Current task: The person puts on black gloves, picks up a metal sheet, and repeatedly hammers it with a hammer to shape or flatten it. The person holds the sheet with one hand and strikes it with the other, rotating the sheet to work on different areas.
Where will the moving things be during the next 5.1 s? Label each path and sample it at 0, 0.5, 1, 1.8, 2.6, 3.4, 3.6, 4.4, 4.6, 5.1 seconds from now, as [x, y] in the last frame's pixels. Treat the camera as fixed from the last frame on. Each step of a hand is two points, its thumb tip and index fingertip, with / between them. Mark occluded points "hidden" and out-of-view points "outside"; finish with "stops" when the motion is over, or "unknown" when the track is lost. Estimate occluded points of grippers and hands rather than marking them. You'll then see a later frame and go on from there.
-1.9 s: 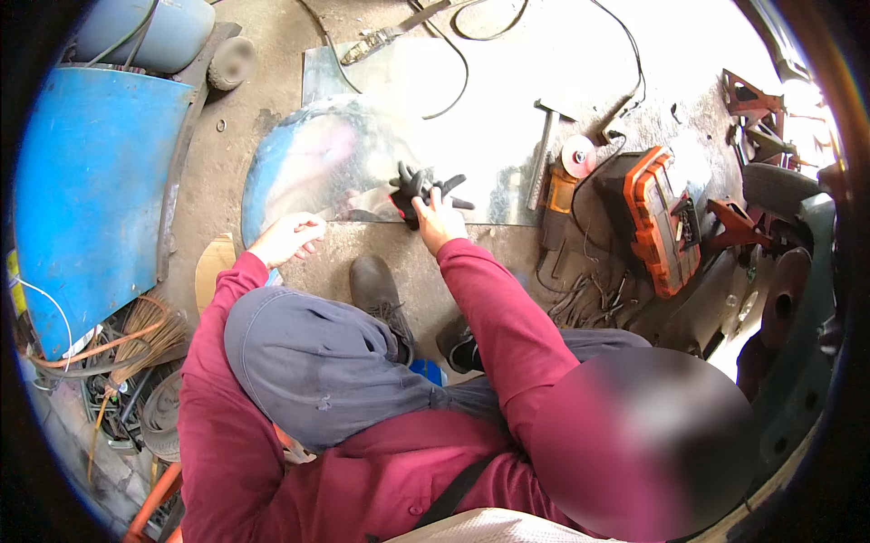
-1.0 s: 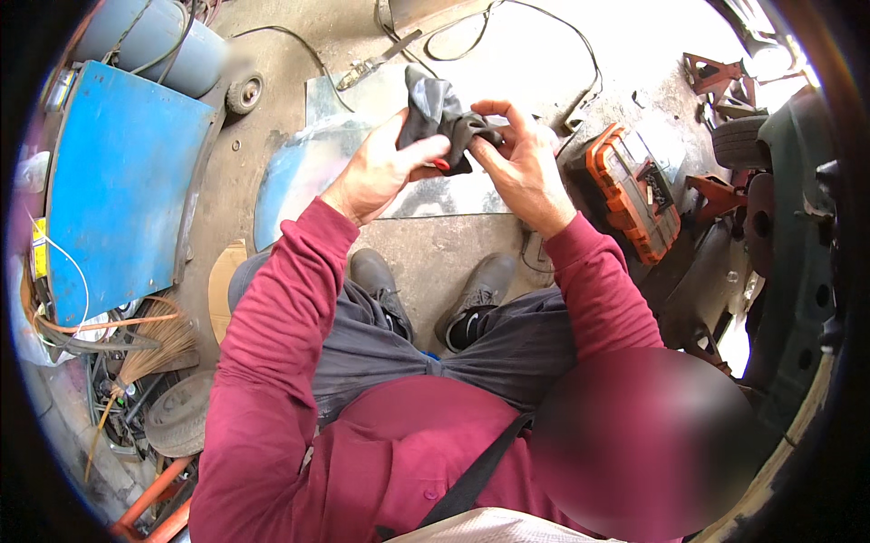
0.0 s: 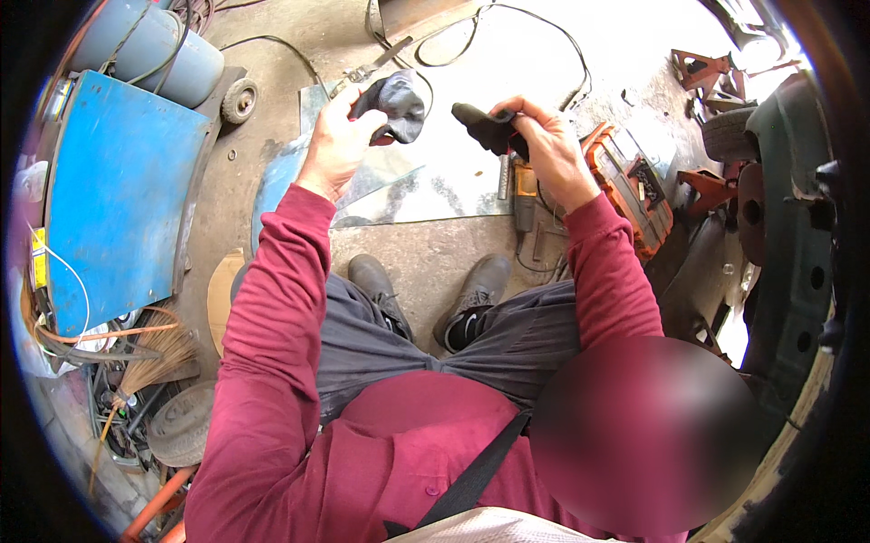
left hand: [384, 116]/[387, 91] [400, 138]/[404, 139] [442, 115]/[463, 145] [437, 137]/[432, 138] [434, 142]/[439, 150] [341, 100]/[361, 98] [380, 117]/[391, 121] [466, 186]/[444, 190] [479, 180]/[477, 199] [492, 220]/[473, 222]
right hand: [511, 117]/[494, 114] [514, 123]/[499, 125] [562, 113]/[562, 126] [582, 98]/[575, 92] [450, 157]/[451, 117] [453, 165]/[465, 148] [436, 154]/[436, 120] [462, 115]/[460, 122] [477, 129]/[470, 114] [479, 149]/[481, 143]

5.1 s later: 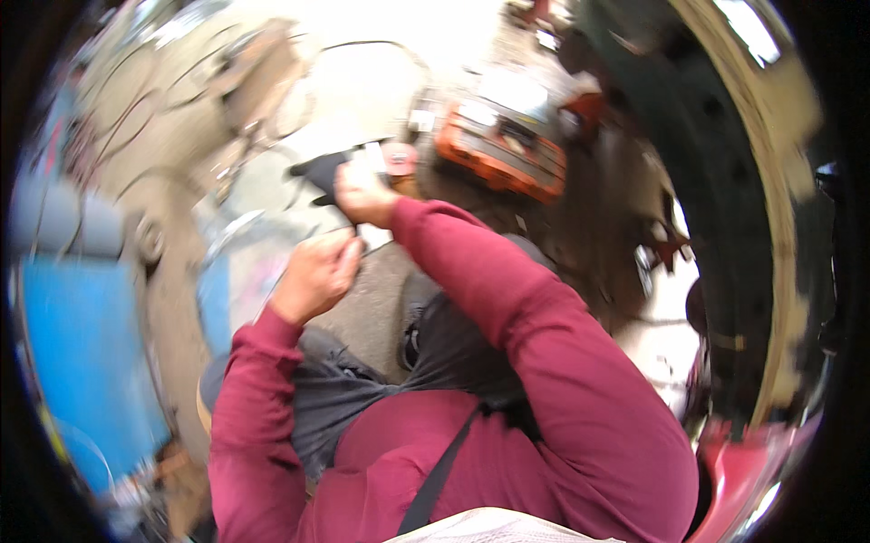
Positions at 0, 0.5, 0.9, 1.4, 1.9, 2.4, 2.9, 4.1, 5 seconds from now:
left hand: [358, 248]/[346, 257] [389, 255]/[378, 259] [397, 260]/[384, 262] [392, 257]/[377, 265] [278, 204]/[290, 198] [248, 190]/[292, 192] [255, 192]/[292, 195] [208, 194]/[258, 192] [234, 255]/[242, 190]
right hand: [341, 192]/[340, 186] [324, 147]/[309, 149] [329, 133]/[321, 122] [319, 170]/[303, 145] [319, 127]/[319, 138] [283, 222]/[299, 207] [279, 220]/[292, 206] [288, 262]/[287, 250] [315, 412]/[298, 401]

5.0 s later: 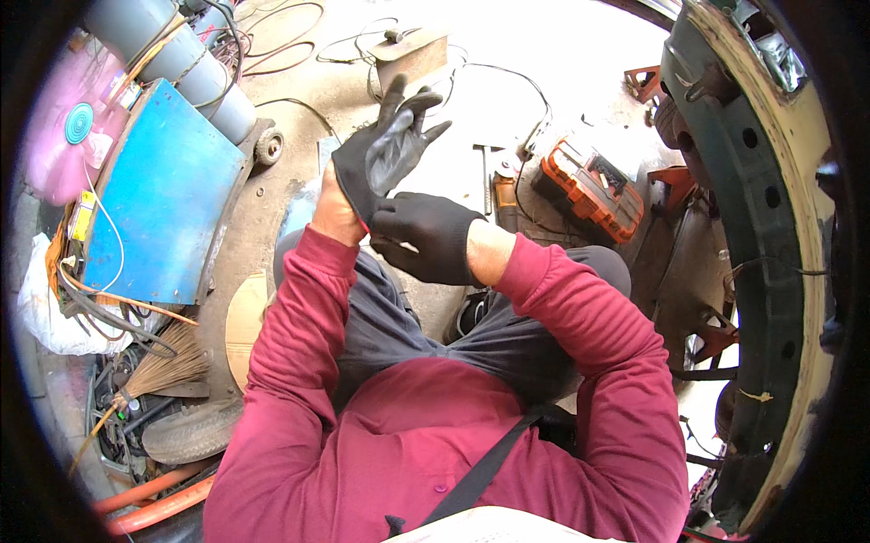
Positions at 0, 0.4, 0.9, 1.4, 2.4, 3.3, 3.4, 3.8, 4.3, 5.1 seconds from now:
semicircular metal sheet: [299, 210] [299, 210] [299, 210] [299, 210] [299, 210] [332, 217] [328, 221] [294, 233] [278, 241] [278, 241]
rectangular galvanized metal sheet: [442, 170] [442, 170] [442, 170] [442, 170] [442, 170] [442, 170] [442, 170] [442, 170] [442, 170] [388, 142]
left hand: [394, 111]/[416, 80] [322, 152]/[399, 141] [355, 175]/[368, 153] [392, 161]/[400, 145] [473, 137]/[516, 186] [486, 137]/[471, 86] [471, 129]/[461, 82] [280, 110]/[289, 97] [362, 193]/[356, 186] [318, 190]/[322, 202]
right hand: [382, 250]/[375, 234] [376, 291]/[372, 280] [378, 305]/[375, 294] [384, 291]/[384, 285] [445, 169]/[435, 180] [416, 195]/[429, 192] [414, 199]/[421, 202] [352, 256]/[338, 245] [455, 205]/[459, 196] [457, 251]/[469, 224]

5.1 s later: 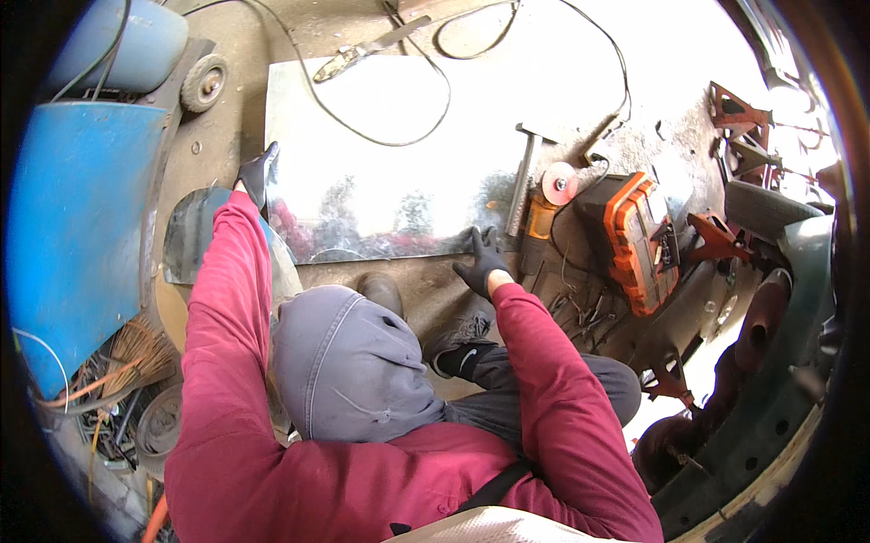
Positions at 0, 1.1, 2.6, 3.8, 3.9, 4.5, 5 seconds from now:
rectangular galvanized metal sheet: [391, 160] [142, 445] [138, 361] [136, 389] stops
left hand: [273, 145]/[279, 156] [83, 446]/[83, 429] [94, 422]/[91, 425] [349, 367]/[344, 356] [349, 365]/[344, 355] [331, 350]/[329, 344] [275, 306]/[279, 299]
right hand: [456, 267]/[477, 228] [477, 292]/[463, 265] [452, 297]/[460, 259] [517, 264]/[534, 259] [511, 270]/[529, 264] [462, 274]/[484, 264] [515, 211]/[517, 198]

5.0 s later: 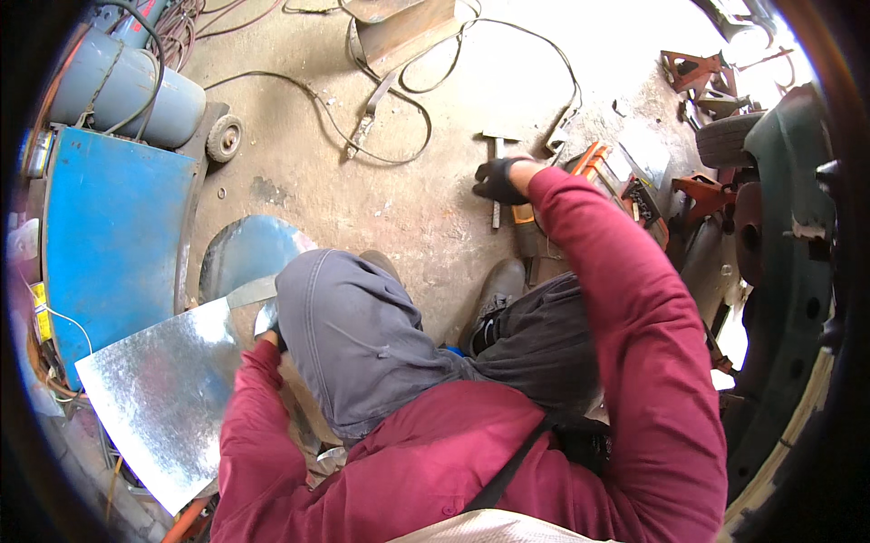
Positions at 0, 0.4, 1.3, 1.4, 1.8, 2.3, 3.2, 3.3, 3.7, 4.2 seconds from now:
rusty steel I-beam anvil: [404, 27] [404, 27] [404, 27] [404, 27] [404, 27] [406, 8] [393, 33] [380, 37] [389, 93] [372, 139]
flat steel slapper with wrapped handle: [370, 113] [370, 113] [374, 109] [370, 111] [416, 111] [406, 199] [406, 199] [403, 202] [446, 208] [452, 234]
black welding cable: [374, 157] [374, 157] [350, 243] [342, 247] [255, 94] [260, 196] stops
left hand: [299, 318]/[302, 314] [369, 193]/[369, 174] [372, 228]/[368, 227] [364, 231]/[359, 231] [174, 74]/[173, 69] [366, 15]/[342, 25] [368, 50]/[372, 47] [362, 59]/[366, 56] [380, 147]/[379, 142] [287, 178]/[294, 167]
right hand: [487, 198]/[490, 190] [476, 188]/[473, 175] [347, 118]/[358, 116] [348, 108]/[355, 112] [421, 94]/[419, 113] [419, 117]/[420, 96] [402, 220]/[428, 217] [400, 227]/[423, 222] [457, 230]/[470, 229] [471, 255]/[472, 249]

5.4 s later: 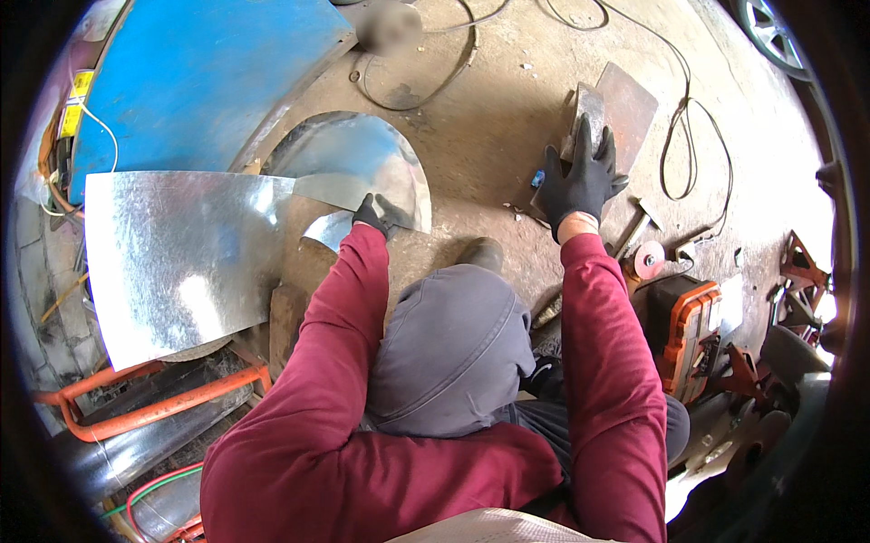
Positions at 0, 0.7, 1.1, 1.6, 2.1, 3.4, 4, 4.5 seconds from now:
semicircular metal sheet: [353, 170] [372, 141] [471, 49] [540, 66] [528, 98] [504, 100] [500, 96] [513, 94]
rusty steel I-beam anvil: [609, 129] [597, 152] [604, 157] stops
metal-handled hammer: [636, 229] [636, 229] [636, 229] [636, 229] [636, 229] [636, 229] [612, 235] [621, 233]
left hand: [368, 195]/[382, 204] [344, 211]/[345, 179] [425, 152]/[451, 100] [514, 103]/[526, 107] [531, 132]/[527, 139] [474, 115]/[473, 120] [496, 154]/[493, 122] [502, 149]/[502, 134]
right hand: [549, 151]/[582, 117] [553, 179]/[606, 150] [578, 197]/[623, 175] [653, 191]/[637, 183] [596, 171]/[611, 154] [642, 164]/[621, 160] [591, 269]/[596, 268] [592, 248]/[587, 253]

